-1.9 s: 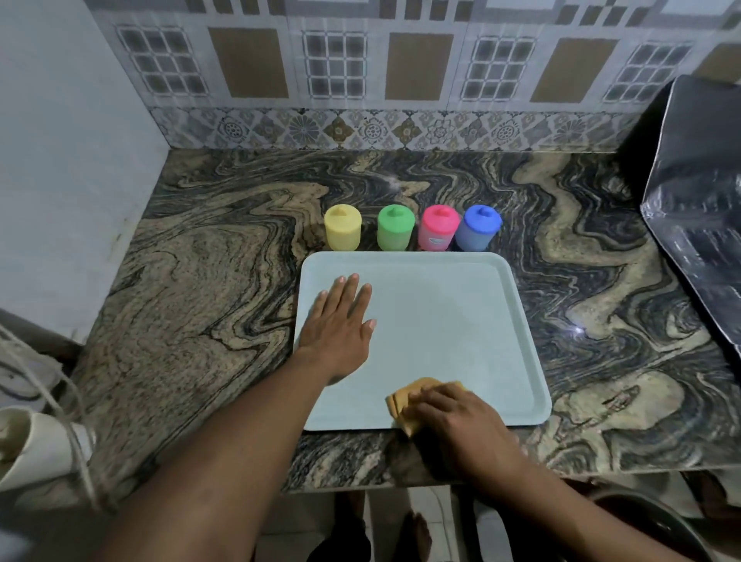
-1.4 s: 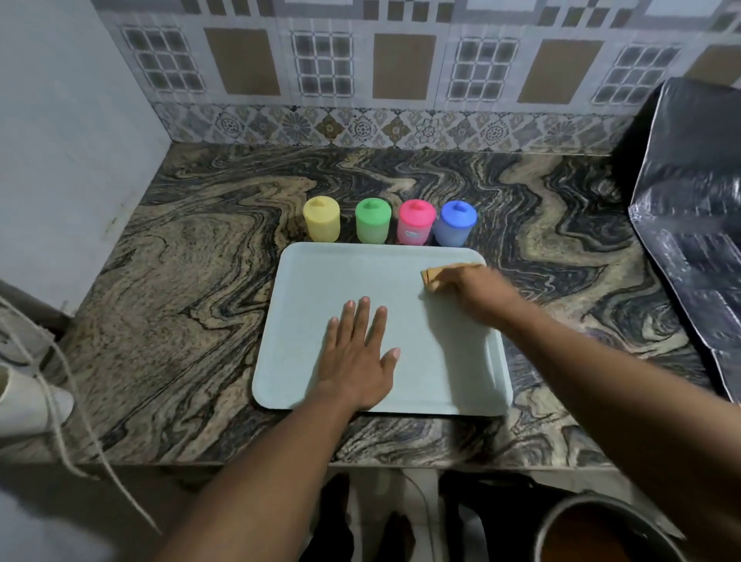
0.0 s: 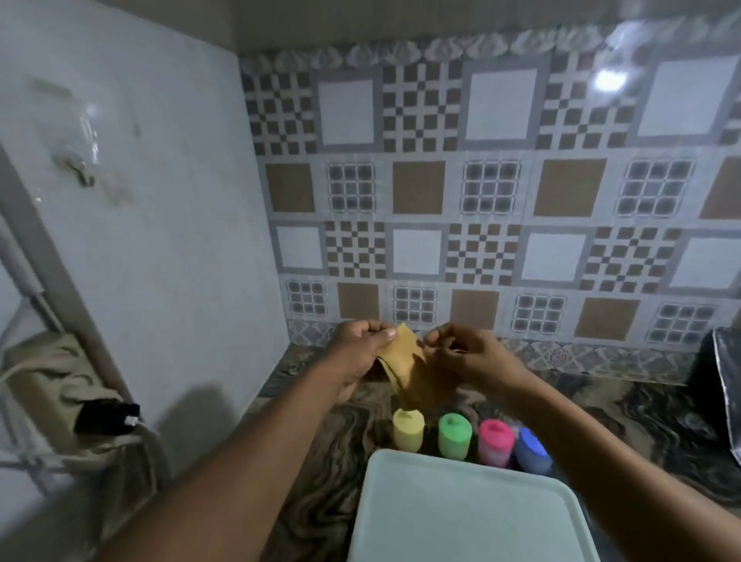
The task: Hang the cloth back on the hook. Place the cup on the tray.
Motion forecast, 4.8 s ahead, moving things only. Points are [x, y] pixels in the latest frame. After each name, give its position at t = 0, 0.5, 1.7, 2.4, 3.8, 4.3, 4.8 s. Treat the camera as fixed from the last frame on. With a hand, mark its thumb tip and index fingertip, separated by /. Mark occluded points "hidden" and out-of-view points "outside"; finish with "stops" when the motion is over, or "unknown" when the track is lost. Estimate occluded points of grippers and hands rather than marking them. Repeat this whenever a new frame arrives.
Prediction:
yellow cloth: [412, 366] [324, 318] [233, 277] [170, 231] [121, 218] stops
left hand: [392, 333]/[396, 335] [320, 269]/[327, 281] [227, 245]/[236, 254] [126, 203]/[140, 195] [129, 276]/[127, 279] [239, 298]/[239, 301] [409, 395]/[408, 378]
right hand: [427, 354]/[426, 347] [320, 297]/[323, 310] [243, 251]/[228, 269] [190, 186]/[168, 192] [185, 273]/[164, 274] [304, 287]/[290, 293] [467, 385]/[459, 388]

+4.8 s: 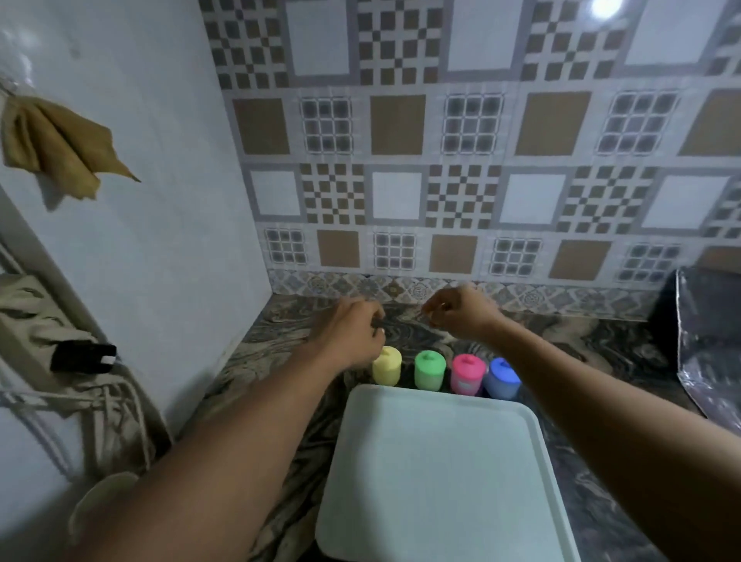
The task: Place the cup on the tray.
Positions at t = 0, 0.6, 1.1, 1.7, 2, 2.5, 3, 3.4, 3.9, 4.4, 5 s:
yellow lidded cup: [387, 366] [387, 366] [385, 362] [376, 394] stops
green lidded cup: [430, 370] [430, 370] [421, 366] [414, 399] [420, 402] stops
pink lidded cup: [467, 374] [467, 374] [467, 374] [467, 374] [467, 374] [467, 374] [475, 374] [479, 380] [479, 415] [473, 407] [466, 384]
blue lidded cup: [502, 378] [502, 378] [502, 378] [502, 378] [502, 378] [502, 378] [503, 381] [518, 385] [518, 419] [514, 415] [509, 390]
left hand: [381, 328]/[381, 313] [389, 373]/[398, 334] [383, 375]/[391, 351] [373, 415]/[384, 381] [389, 402]/[391, 363] [450, 377]/[455, 337] [474, 387]/[478, 361] [475, 394]/[483, 362] [472, 421]/[486, 388] [478, 416]/[485, 363] [420, 507]/[415, 452]
right hand: [437, 318]/[429, 320] [427, 375]/[421, 340] [411, 372]/[423, 343] [409, 411]/[415, 375] [418, 374]/[429, 364] [495, 374]/[505, 347] [499, 386]/[501, 361] [506, 391]/[511, 369] [509, 423]/[512, 393] [505, 398]/[522, 366] [465, 518]/[473, 472]

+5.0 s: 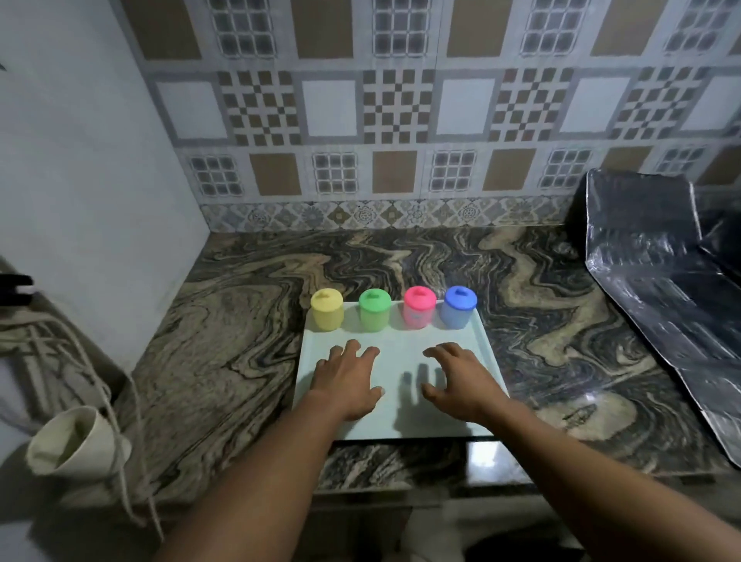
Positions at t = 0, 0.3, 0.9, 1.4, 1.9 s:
pale blue-green tray: [401, 367] [400, 367] [393, 321] [386, 280] [386, 273]
left hand: [384, 386]/[375, 346] [374, 416]/[366, 373] [365, 352]/[360, 320] [360, 297]/[355, 274] [358, 287]/[354, 265]
right hand: [422, 386]/[426, 355] [415, 409]/[425, 373] [397, 350]/[409, 325] [387, 296]/[398, 277] [387, 285]/[397, 264]

